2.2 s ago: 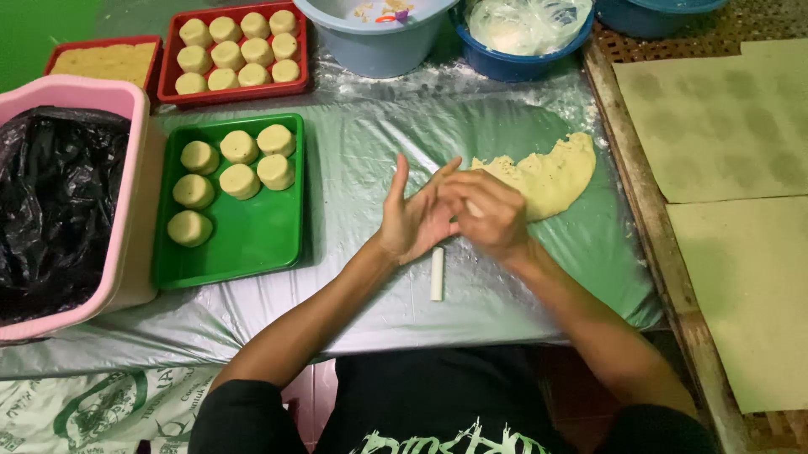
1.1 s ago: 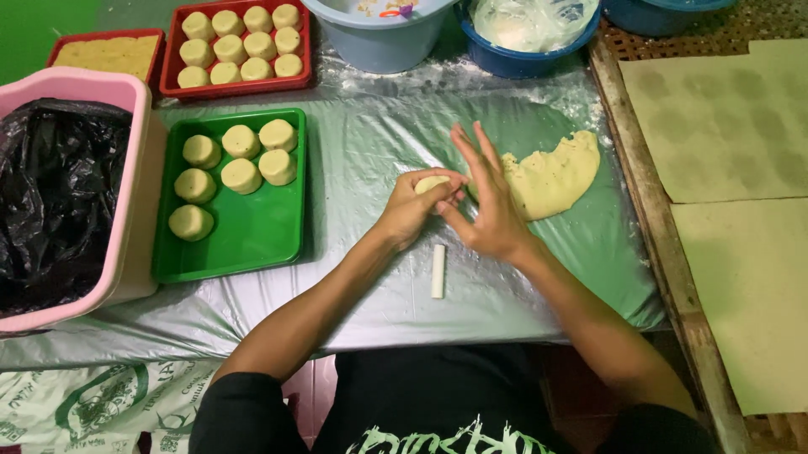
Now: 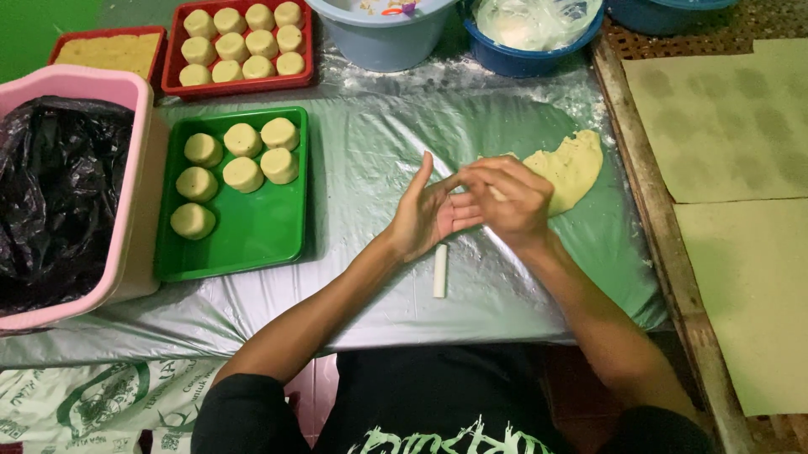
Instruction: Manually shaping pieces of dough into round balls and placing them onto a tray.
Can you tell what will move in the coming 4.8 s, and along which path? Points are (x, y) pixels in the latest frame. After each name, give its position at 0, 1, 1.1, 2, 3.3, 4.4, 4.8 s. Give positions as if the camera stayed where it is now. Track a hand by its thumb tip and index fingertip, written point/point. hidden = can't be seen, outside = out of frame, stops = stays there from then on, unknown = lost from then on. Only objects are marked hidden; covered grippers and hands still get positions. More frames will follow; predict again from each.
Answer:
round yellow dough ball: (500, 193) (443, 198) (441, 201) (451, 194) (443, 217) (421, 198) (454, 203)
left hand: (419, 151)/(485, 172) (456, 173)/(464, 177) (455, 170)/(463, 187) (438, 166)/(461, 172) (458, 181)/(465, 210) (423, 148)/(428, 195) (401, 153)/(477, 168)
right hand: (464, 175)/(464, 174) (436, 207)/(443, 151) (432, 212)/(448, 149) (448, 197)/(444, 170) (478, 181)/(467, 170) (504, 171)/(510, 171) (422, 198)/(429, 174)

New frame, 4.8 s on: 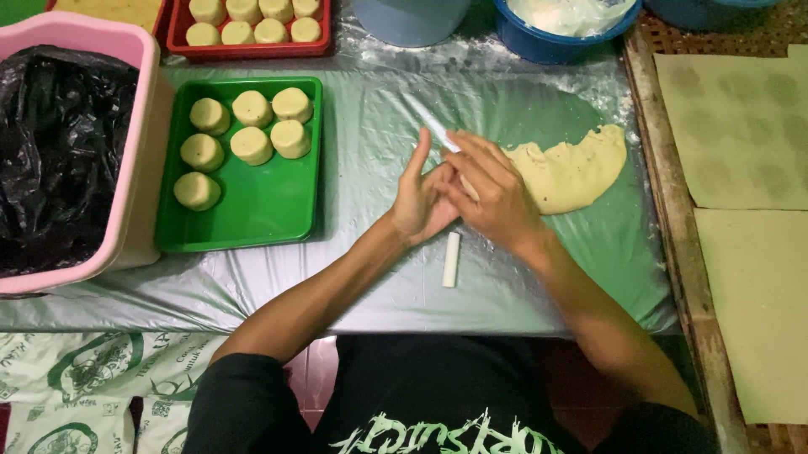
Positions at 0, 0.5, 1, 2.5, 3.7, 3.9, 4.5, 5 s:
round yellow dough ball: (468, 188) (510, 183) (440, 174) (448, 186) (465, 207) (446, 197) (435, 197) (436, 194)
left hand: (415, 132)/(493, 152) (437, 133)/(482, 141) (472, 146)/(476, 154) (403, 129)/(488, 128) (428, 205)/(450, 115) (388, 161)/(399, 57) (382, 136)/(394, 56) (408, 137)/(390, 49)
right hand: (436, 180)/(444, 156) (496, 149)/(491, 198) (454, 182)/(473, 117) (446, 145)/(438, 66) (456, 184)/(458, 79) (461, 181)/(454, 116) (452, 207)/(439, 132) (458, 216)/(443, 134)

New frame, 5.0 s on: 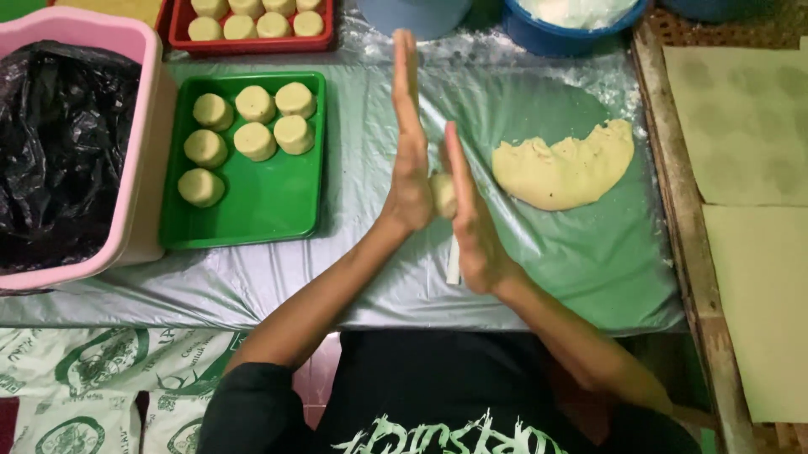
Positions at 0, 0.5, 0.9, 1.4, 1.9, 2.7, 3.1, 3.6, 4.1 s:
round yellow dough ball: (443, 193) (445, 188) (474, 179) (457, 179) (443, 177) (490, 176) (472, 177) (480, 166) (426, 169)
left hand: (417, 134)/(400, 44) (402, 130)/(405, 51) (460, 166)/(467, 47) (435, 133)/(448, 57) (394, 107)/(408, 28) (482, 214)/(488, 102) (455, 163)/(467, 91) (462, 167)/(465, 84) (360, 66)/(390, 35)
right hand: (466, 216)/(451, 131) (471, 180)/(453, 121) (509, 141)/(494, 98) (491, 142)/(470, 77) (462, 181)/(453, 93) (543, 98)/(506, 34) (496, 150)/(489, 44) (516, 125)/(507, 31) (423, 208)/(422, 132)

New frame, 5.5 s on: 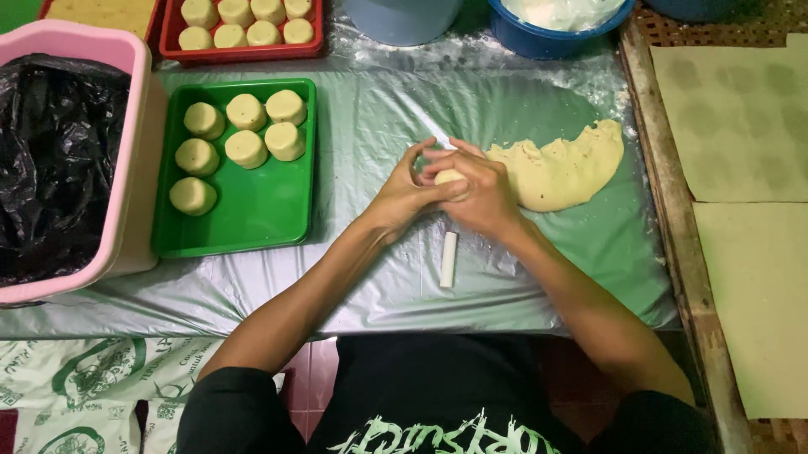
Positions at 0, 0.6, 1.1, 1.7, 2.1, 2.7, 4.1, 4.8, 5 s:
round yellow dough ball: (449, 183) (453, 183) (450, 185) (448, 185) (450, 187) (438, 181) (432, 186) stops
left hand: (459, 187)/(432, 141) (459, 185)/(439, 143) (453, 179)/(437, 137) (465, 197)/(441, 133) (455, 180)/(436, 142) (449, 173)/(441, 140) (462, 206)/(447, 146) (462, 203)/(449, 152) (457, 204)/(450, 154)
right hand: (428, 185)/(423, 170) (425, 194)/(432, 177) (423, 200)/(428, 178) (425, 202)/(428, 174) (427, 204)/(430, 178) (425, 208)/(421, 163) (443, 192)/(422, 172) (427, 208)/(416, 177) (427, 207)/(416, 178)

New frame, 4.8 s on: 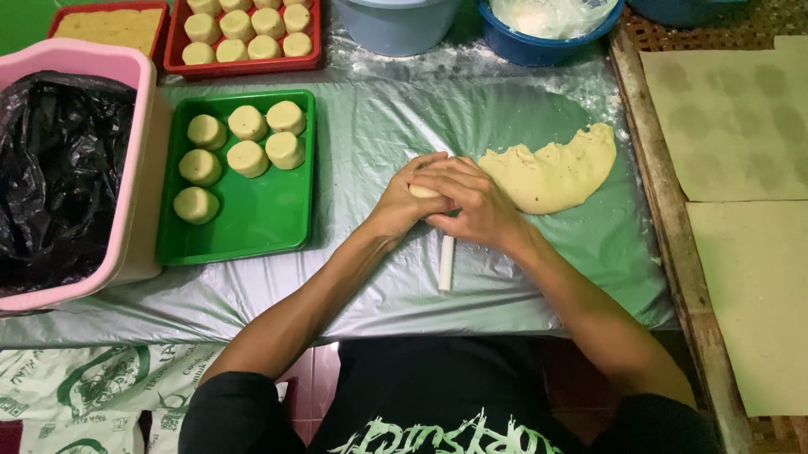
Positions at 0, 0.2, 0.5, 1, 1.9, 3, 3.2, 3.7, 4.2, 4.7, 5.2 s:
round yellow dough ball: (427, 190) (426, 190) (427, 186) (428, 190) (436, 180) (467, 147) (456, 129) (251, 184) (220, 192) (232, 188) (232, 188)
left hand: (459, 205)/(446, 155) (454, 206)/(446, 157) (456, 204)/(442, 153) (459, 208)/(443, 152) (424, 154)/(451, 166) (425, 156)/(449, 167) (426, 168)/(444, 168) (441, 177)/(452, 176) (445, 176)/(454, 172) (441, 202)/(455, 202) (444, 188)/(453, 187)
right hand: (424, 211)/(413, 180) (425, 210)/(413, 182) (430, 201)/(418, 173) (429, 203)/(418, 179) (422, 199)/(426, 161) (445, 163)/(465, 108) (437, 135)/(438, 104) (258, 207)/(227, 174) (238, 197)/(204, 178) (286, 167)/(260, 138) (530, 126)/(525, 111)

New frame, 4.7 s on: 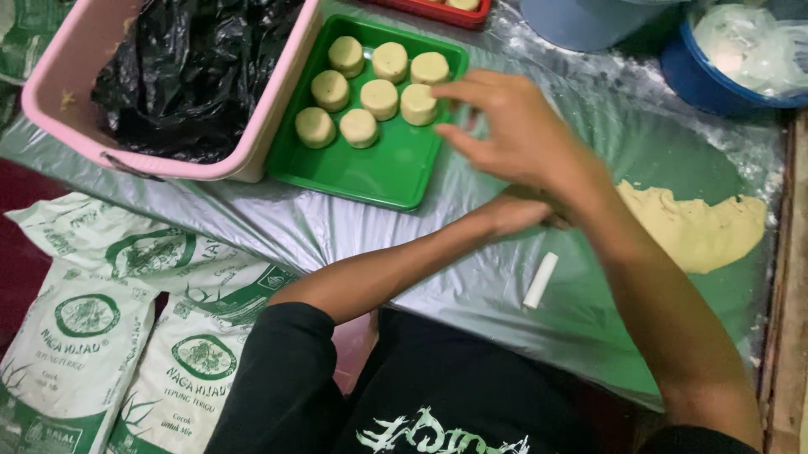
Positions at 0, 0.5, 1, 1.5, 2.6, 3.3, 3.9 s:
rough yellow dough chunk: hidden hidden hidden hidden outside (731, 182) (710, 191)
left hand: (556, 218)/(567, 222) (572, 206)/(578, 208) (706, 246)/(729, 208) (712, 266)/(732, 180) (719, 263)/(729, 200) (744, 148)/(762, 161) (762, 205)/(724, 217)
right hand: (448, 131)/(434, 92) (701, 177)/(701, 159) (742, 185)/(752, 181) (741, 166)/(757, 182) outside (777, 181)/(740, 153) (776, 181)/(767, 179)

